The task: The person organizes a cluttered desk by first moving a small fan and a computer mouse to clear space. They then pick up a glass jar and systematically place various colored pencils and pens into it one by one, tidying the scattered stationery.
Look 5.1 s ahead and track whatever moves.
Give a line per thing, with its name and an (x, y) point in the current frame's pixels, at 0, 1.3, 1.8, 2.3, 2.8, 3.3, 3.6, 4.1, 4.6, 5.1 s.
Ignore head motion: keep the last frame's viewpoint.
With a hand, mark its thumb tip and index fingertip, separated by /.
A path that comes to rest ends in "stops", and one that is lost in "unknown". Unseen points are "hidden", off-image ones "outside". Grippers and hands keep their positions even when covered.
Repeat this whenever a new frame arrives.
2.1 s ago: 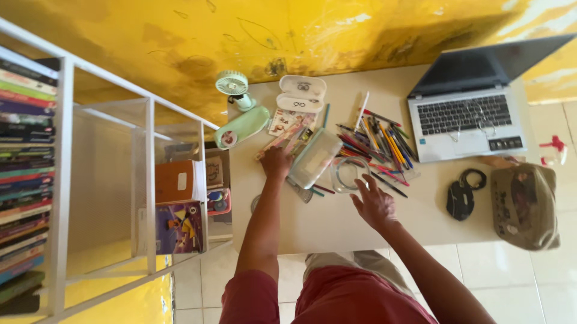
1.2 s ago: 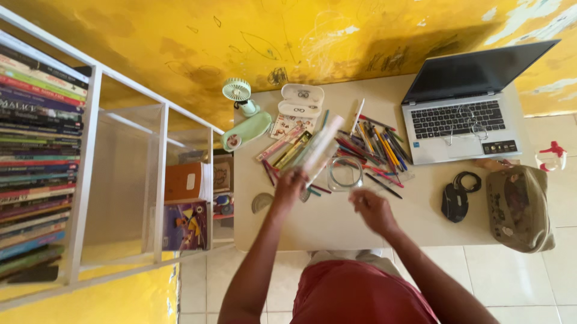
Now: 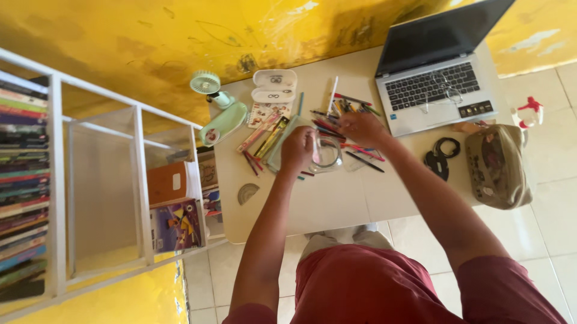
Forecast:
clear plastic ruler: hidden (373, 153) (346, 137) (325, 145) hidden hidden hidden hidden hidden hidden
yellow patterned ruler: (271, 137) (271, 137) (271, 137) (271, 137) (271, 137) (272, 132) (267, 128) (305, 172) (322, 150) (314, 147)
left hand: (311, 135)/(312, 130) (345, 165)/(343, 154) (326, 136)/(324, 132) (331, 144)/(332, 138) (266, 146)/(261, 146) (263, 148)/(259, 148) (259, 141)/(258, 143) (296, 189)/(297, 187) (249, 163)/(250, 166) (248, 138)/(244, 136)
right hand: (342, 132)/(342, 127) (392, 142)/(390, 135) (372, 149)/(369, 139) (370, 176)/(370, 169) (368, 192)/(370, 192) (364, 199)/(367, 198) (350, 195)/(352, 192) (315, 157)/(313, 153) (326, 143)/(326, 140) (330, 146)/(331, 137)

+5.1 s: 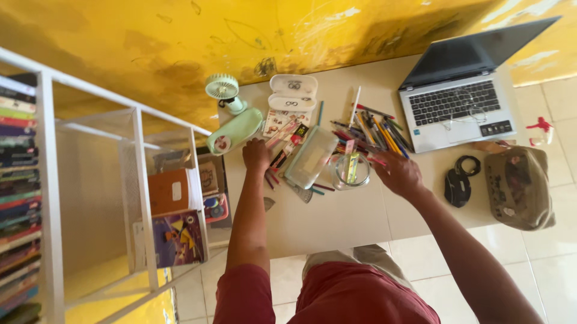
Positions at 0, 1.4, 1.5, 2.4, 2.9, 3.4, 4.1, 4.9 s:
pink patterned ruler: (281, 134) (365, 169) (361, 172) (361, 162) (361, 162) (361, 162) hidden hidden
black and pink ruler: (289, 147) (289, 147) (289, 147) (297, 142) (340, 203) (352, 190) (361, 162) (361, 162)
translucent white ruler: hidden hidden hidden hidden (289, 170) (289, 170) (291, 156) (289, 181)
left hand: (268, 149)/(263, 146) (288, 184)/(284, 183) (283, 178)/(279, 179) (286, 161)/(286, 164) (320, 225)/(318, 220) (313, 211)/(315, 206) (283, 168)/(278, 158) (285, 184)/(286, 185)
right hand: (374, 167)/(375, 157) (372, 162)/(368, 156) (365, 162)/(361, 155) (393, 205)/(392, 197) (357, 181)/(355, 169) (386, 179)/(381, 178) (367, 165)/(364, 160) (377, 209)/(374, 203)

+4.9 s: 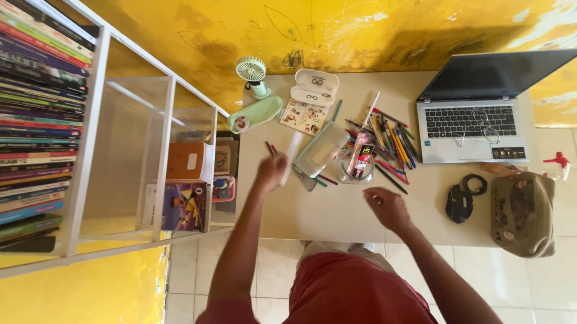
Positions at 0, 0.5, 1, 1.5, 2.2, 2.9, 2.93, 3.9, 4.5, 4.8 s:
translucent mesh pencil pouch: (321, 149) (321, 149) (322, 147) (325, 148) (293, 139) (289, 118) stops
translucent white ruler: (291, 156) (338, 198) (375, 158) hidden hidden hidden hidden hidden hidden hidden
clear plastic ruler: hidden hidden hidden hidden hidden hidden hidden (385, 133) (371, 180) (351, 187)
left hand: (288, 160)/(288, 162) (331, 202)/(334, 201) (311, 166)/(302, 160) (309, 158)/(303, 150) (277, 124)/(280, 124) (289, 120)/(285, 116) (292, 130)/(287, 128) (308, 191)/(303, 189) (350, 171)/(355, 178) (351, 176)/(352, 178)
right hand: (368, 196)/(366, 190) (354, 183)/(345, 169) (394, 153)/(390, 147) (370, 162)/(370, 154) (376, 173)/(377, 166) (373, 186)/(373, 179) (373, 187)/(373, 180) (384, 140)/(386, 142) (386, 188)/(384, 183) (371, 205)/(366, 195)

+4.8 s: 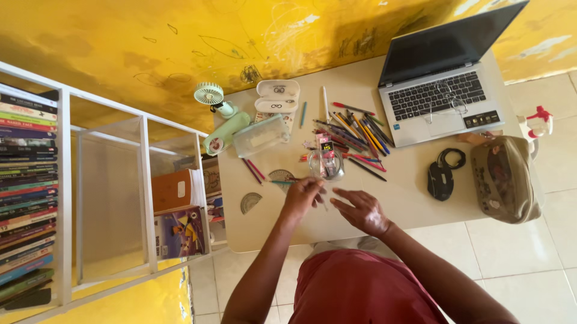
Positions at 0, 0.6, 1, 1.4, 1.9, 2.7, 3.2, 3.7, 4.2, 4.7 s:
clear plastic ruler: (323, 193) (319, 159) hidden hidden hidden hidden hidden hidden hidden hidden
clear set square: hidden hidden hidden (369, 136) (356, 151) (311, 158) (320, 155) hidden hidden hidden
small clear protractor: (250, 202) (250, 202) (250, 202) (250, 202) (250, 202) (250, 202) (250, 202) (250, 202) (231, 198) (224, 199)
left hand: (321, 182)/(324, 183) (321, 163)/(320, 161) (313, 166)/(307, 158) (296, 185)/(292, 181) (320, 175)/(316, 165) (301, 146)/(300, 140) (315, 151)/(314, 148) (247, 167)/(243, 170) (238, 203)/(226, 197) (223, 194)/(222, 194)
right hand: (341, 208)/(333, 200) (374, 161)/(371, 153) (363, 150)/(368, 147) (368, 141)/(372, 141) (370, 178)/(367, 178) (354, 190)/(351, 186) (357, 197)/(353, 193) (357, 198)/(354, 194) (315, 207)/(313, 203) (300, 209)/(301, 204)

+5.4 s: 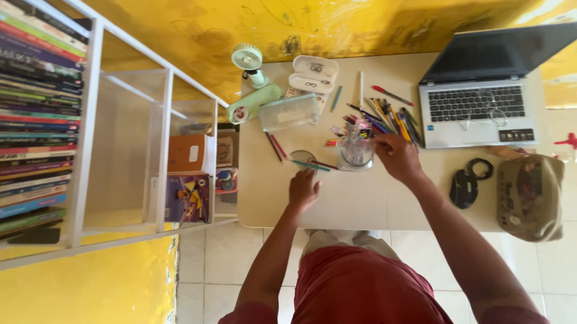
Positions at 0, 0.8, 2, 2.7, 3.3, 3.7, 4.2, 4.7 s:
glass jar: (355, 155) (355, 155) (355, 155) (355, 155) (355, 155) (355, 155) (353, 154) (339, 155)
large clear protractor: (303, 159) (304, 158) (252, 189) (272, 180) (336, 176) (356, 154) hidden hidden
teal pencil: (310, 166) (313, 164) (322, 149) stops
left hand: (320, 182)/(314, 170) (313, 173)/(303, 163) (260, 185)/(232, 184) (260, 168)/(258, 168) (321, 178)/(323, 181) (349, 171)/(347, 157) (352, 168)/(347, 156) (336, 170)/(330, 166)
right hand: (378, 146)/(375, 142) (367, 155)/(367, 152) (337, 199)/(337, 194) (331, 193)/(331, 189) (354, 177)/(352, 178) (369, 150)/(366, 145) (370, 159)/(371, 151) (394, 181)/(395, 178)

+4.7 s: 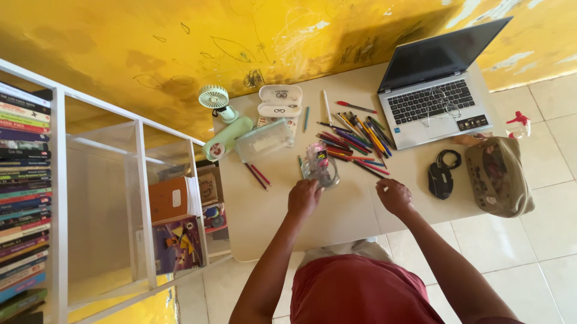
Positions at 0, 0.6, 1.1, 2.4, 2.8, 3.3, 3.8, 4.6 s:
glass jar: (322, 172) (308, 175) (305, 179) stops
clear set square: hidden hidden (354, 122) (301, 167) (308, 169) (309, 165) hidden hidden
left hand: (322, 189)/(315, 186) (311, 190)/(304, 182) (309, 190)/(302, 183) (300, 152)/(294, 153) (308, 155)/(305, 151) (309, 148)/(303, 144) (319, 165)/(318, 159) (293, 176)/(289, 172)
right hand: (378, 187)/(379, 184) (363, 142)/(363, 143) (353, 128)/(355, 128) (309, 177)/(312, 172) (339, 170)/(336, 167) (320, 178)/(318, 173) (343, 172)/(343, 170) (325, 118)/(327, 112)

